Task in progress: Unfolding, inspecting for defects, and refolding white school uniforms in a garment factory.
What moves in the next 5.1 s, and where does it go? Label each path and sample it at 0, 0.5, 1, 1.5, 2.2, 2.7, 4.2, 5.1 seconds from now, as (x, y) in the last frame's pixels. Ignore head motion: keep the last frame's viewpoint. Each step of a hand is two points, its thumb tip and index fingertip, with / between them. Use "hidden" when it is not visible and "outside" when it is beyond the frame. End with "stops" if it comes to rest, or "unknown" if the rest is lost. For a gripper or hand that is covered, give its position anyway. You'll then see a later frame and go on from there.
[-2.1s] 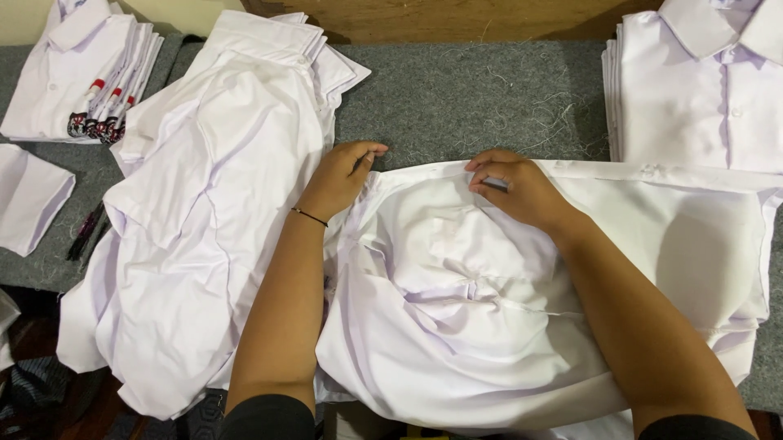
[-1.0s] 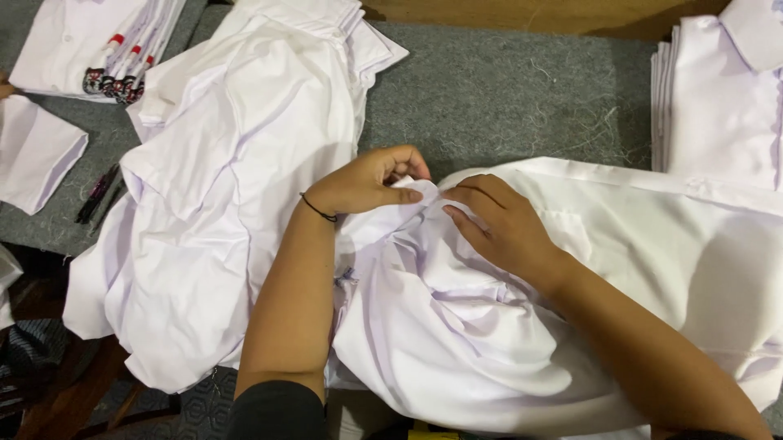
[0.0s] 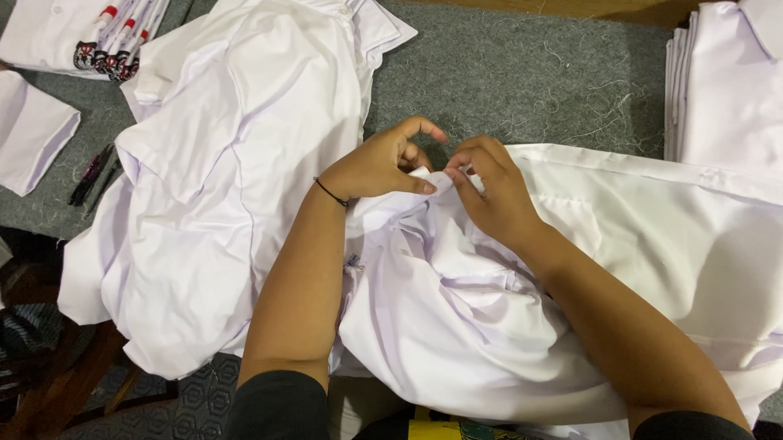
left hand: (430, 194)/(443, 142) (432, 193)/(442, 137) (434, 198)/(445, 143) (431, 191)/(440, 140) (430, 192)/(440, 142) (426, 184)/(435, 139) (425, 180)/(439, 128) (421, 173)/(426, 181)
right hand: (451, 167)/(451, 168) (444, 177)/(442, 175) (445, 173)/(450, 175) (442, 180)/(444, 171) (442, 177)/(445, 179) (467, 157)/(469, 159) (463, 163)/(462, 168) (453, 177)/(454, 174)

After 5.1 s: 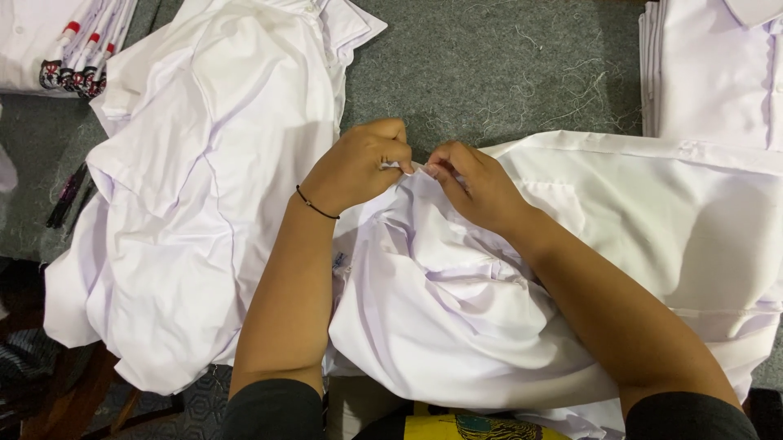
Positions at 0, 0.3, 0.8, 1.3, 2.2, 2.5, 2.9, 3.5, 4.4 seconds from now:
white school shirt with pocket badge: (532, 271) (532, 272) (532, 273) (531, 273) (533, 275) (534, 276) (549, 275) (563, 326) (583, 356)
left hand: (398, 167)/(403, 175) (397, 165)/(404, 172) (395, 167)/(403, 174) (397, 164)/(407, 172) (402, 173)/(410, 176) (398, 167)/(406, 168) (376, 145)/(382, 142) (378, 284)/(383, 296) (369, 402)/(377, 383)
right hand: (431, 169)/(431, 166) (441, 162)/(436, 150) (430, 171)/(431, 171) (426, 170)/(425, 173) (431, 167)/(434, 178) (427, 167)/(427, 176) (505, 164)/(502, 136) outside/(770, 257) outside

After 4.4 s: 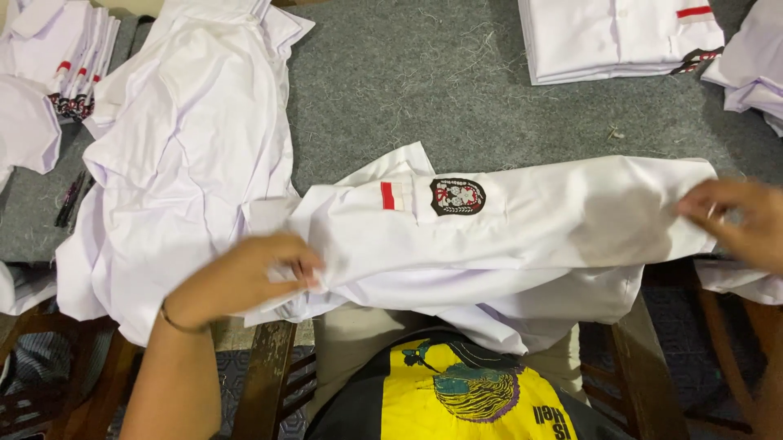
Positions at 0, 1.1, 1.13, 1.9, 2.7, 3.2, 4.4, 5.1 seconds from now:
white school shirt with pocket badge: (489, 238) (487, 188) (487, 187) (468, 236) (505, 198) (481, 174) (471, 249) (464, 218)
left hand: (312, 282)/(321, 274) (254, 158)/(228, 127) (284, 181)/(259, 140) (173, 213)/(236, 198) (327, 67)/(321, 64) (229, 64)/(245, 37) (289, 259)/(294, 258) (235, 110)/(223, 107)

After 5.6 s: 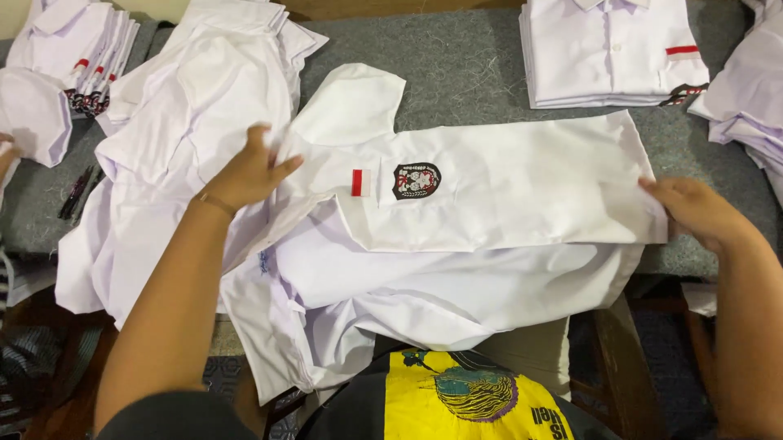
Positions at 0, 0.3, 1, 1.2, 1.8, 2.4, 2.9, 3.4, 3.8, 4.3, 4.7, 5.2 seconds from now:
white school shirt with pocket badge: (453, 226) (450, 225) (461, 231) (461, 231) (461, 236) (462, 240) (464, 239) (464, 237) (461, 237) (460, 234) (466, 241) (459, 243)
left hand: (298, 161)/(267, 129) (276, 212)/(252, 225) (213, 257)/(260, 226) (213, 266)/(262, 238) (229, 259)/(257, 220) (266, 275)/(276, 220) (317, 280)/(329, 232) (246, 277)/(297, 241) (234, 283)/(294, 248) (392, 215)/(407, 181) (443, 193)/(439, 157) unknown
right hand: (643, 180)/(645, 203) (651, 220)/(638, 223) (676, 195)/(687, 197) (676, 209)/(685, 205) (681, 228)/(673, 231) (688, 208)/(692, 239) (656, 196)/(684, 208) (663, 215)/(674, 231) (664, 218)/(680, 230) (529, 194)/(530, 167) (463, 195)/(461, 161) (626, 140)/(651, 121)

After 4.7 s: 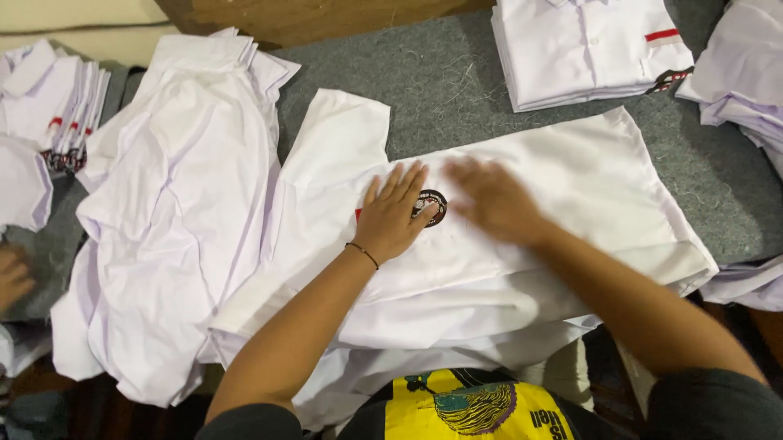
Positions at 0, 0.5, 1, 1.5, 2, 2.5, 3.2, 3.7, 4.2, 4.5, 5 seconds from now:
right hand: (456, 206)/(450, 172) (617, 127)/(640, 104) (441, 235)/(440, 191) (675, 158)/(686, 125) (606, 213)/(605, 171) (662, 229)/(654, 214) (655, 232)/(649, 225) (766, 183)/(774, 181) (508, 236)/(504, 203) (476, 248)/(465, 213) (450, 280)/(447, 266)

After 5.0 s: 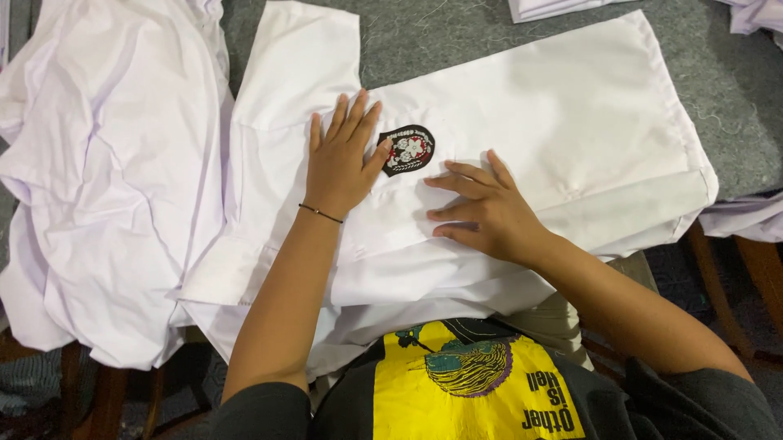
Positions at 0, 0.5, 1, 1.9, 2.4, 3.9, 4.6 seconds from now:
left hand: (390, 142)/(380, 105) (390, 141)/(381, 106) (388, 143)/(382, 106) (379, 177)/(376, 135) stops
right hand: (436, 234)/(433, 218) (486, 185)/(486, 180) (720, 76)/(753, 63) (604, 53)/(619, 9) (461, 148)/(469, 99) (577, 128)/(588, 78) (697, 112)/(715, 67)

